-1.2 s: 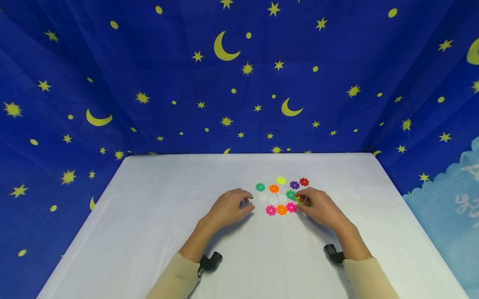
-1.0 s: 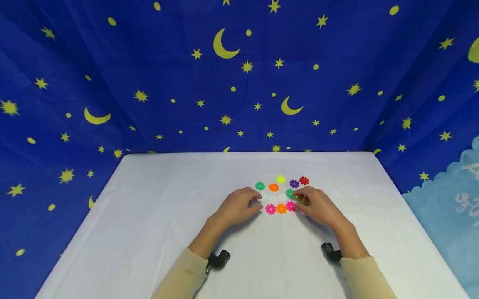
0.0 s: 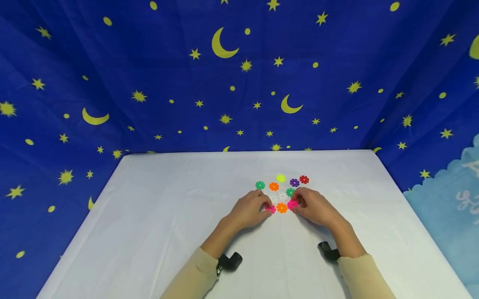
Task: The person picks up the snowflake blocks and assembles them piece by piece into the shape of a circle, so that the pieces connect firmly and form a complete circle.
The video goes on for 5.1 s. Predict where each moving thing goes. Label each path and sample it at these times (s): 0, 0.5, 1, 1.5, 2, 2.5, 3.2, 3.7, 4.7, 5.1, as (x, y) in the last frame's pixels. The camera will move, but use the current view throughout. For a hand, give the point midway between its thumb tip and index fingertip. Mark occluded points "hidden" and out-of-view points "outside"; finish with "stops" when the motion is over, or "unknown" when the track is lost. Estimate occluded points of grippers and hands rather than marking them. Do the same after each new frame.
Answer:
pink snowflake block: (271, 209) (269, 210) (267, 208) (264, 208) (261, 203) (260, 202) (262, 204) (263, 204) stops
pink snowflake block: (293, 204) (293, 204) (293, 204) (291, 203) (289, 200) (284, 200) (275, 204) (272, 206) stops
left hand: (270, 211) (269, 212) (267, 210) (264, 205) (259, 201) (259, 199) (260, 200) (262, 200) (262, 203) (262, 204)
right hand: (291, 206) (290, 206) (291, 205) (291, 205) (289, 201) (285, 202) (275, 208) (272, 208) (270, 208) (269, 210)

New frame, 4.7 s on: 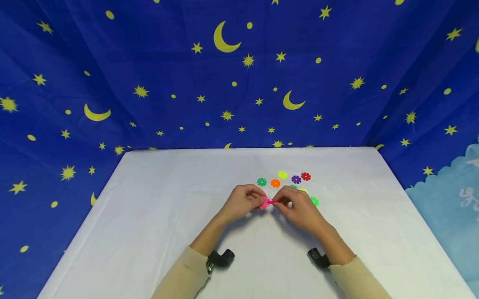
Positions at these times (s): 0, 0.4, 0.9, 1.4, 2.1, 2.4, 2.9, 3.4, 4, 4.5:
orange snowflake block: (283, 204) (283, 204) (283, 204) (283, 204) (283, 204) (283, 204) (284, 207) (286, 207) (283, 198) (285, 193)
right hand: (272, 205) (271, 207) (270, 207) (270, 207) (270, 209) (273, 208) (281, 206) (280, 209) (281, 198) (282, 193)

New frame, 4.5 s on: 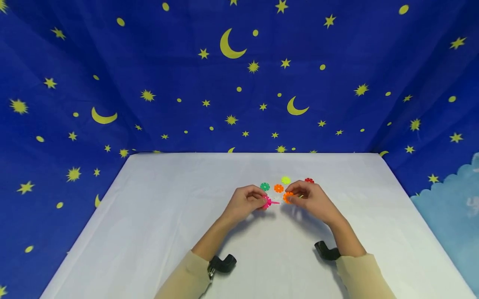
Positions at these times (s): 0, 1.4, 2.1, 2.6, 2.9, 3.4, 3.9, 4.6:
pink snowflake block: (275, 203) (273, 201) (271, 202) (271, 201) (271, 201) (270, 206) (270, 209) (271, 212)
orange snowflake block: (288, 197) (281, 202) (278, 203) (278, 204) (277, 206) (274, 213) (273, 217) (272, 220)
right hand: (285, 197) (280, 201) (278, 201) (277, 201) (277, 201) (289, 193) (305, 191) (305, 199)

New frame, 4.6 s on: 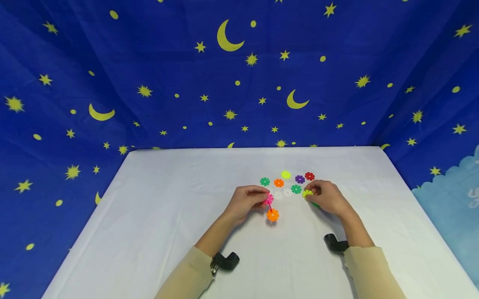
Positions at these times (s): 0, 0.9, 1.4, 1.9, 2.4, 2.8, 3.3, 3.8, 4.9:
pink snowflake block: (269, 199) (271, 200) (272, 203) (272, 203) (273, 204) (273, 206) (271, 209) stops
pink snowflake block: (271, 208) (271, 210) (272, 212) (272, 212) (271, 212) (271, 214) stops
orange snowflake block: (272, 215) (272, 218) (273, 221) (272, 221) (271, 221) (271, 222) stops
yellow snowflake block: (307, 194) (287, 191) (280, 197) (280, 196) (280, 196) (279, 198) (276, 201) stops
right hand: (305, 193) (288, 192) (281, 196) (280, 197) (281, 197) (279, 199) (276, 202) stops

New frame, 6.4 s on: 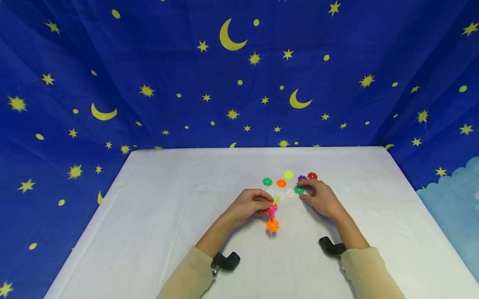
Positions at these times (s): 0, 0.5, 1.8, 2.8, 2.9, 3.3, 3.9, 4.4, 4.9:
teal snowflake block: (299, 189) (303, 192) (289, 197) (284, 200) (283, 201) (282, 202) (281, 200) (278, 198) (276, 200)
right hand: (298, 191) (299, 193) (287, 192) (281, 196) (281, 197) (279, 199) (279, 197) stops

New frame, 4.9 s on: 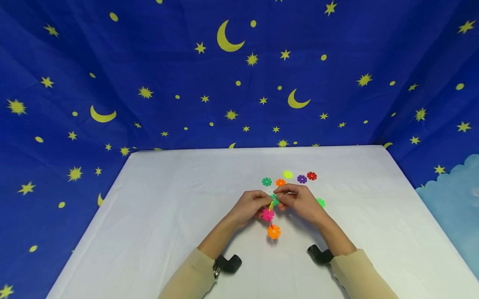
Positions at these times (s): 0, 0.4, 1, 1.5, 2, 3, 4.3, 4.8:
bright green snowflake block: (321, 203) (321, 203) (321, 203) (321, 203) (318, 204) (318, 202) (289, 196) (284, 199)
right hand: (274, 195) (283, 190) (302, 185) (317, 195) (318, 203) (317, 201) (289, 198) (285, 201)

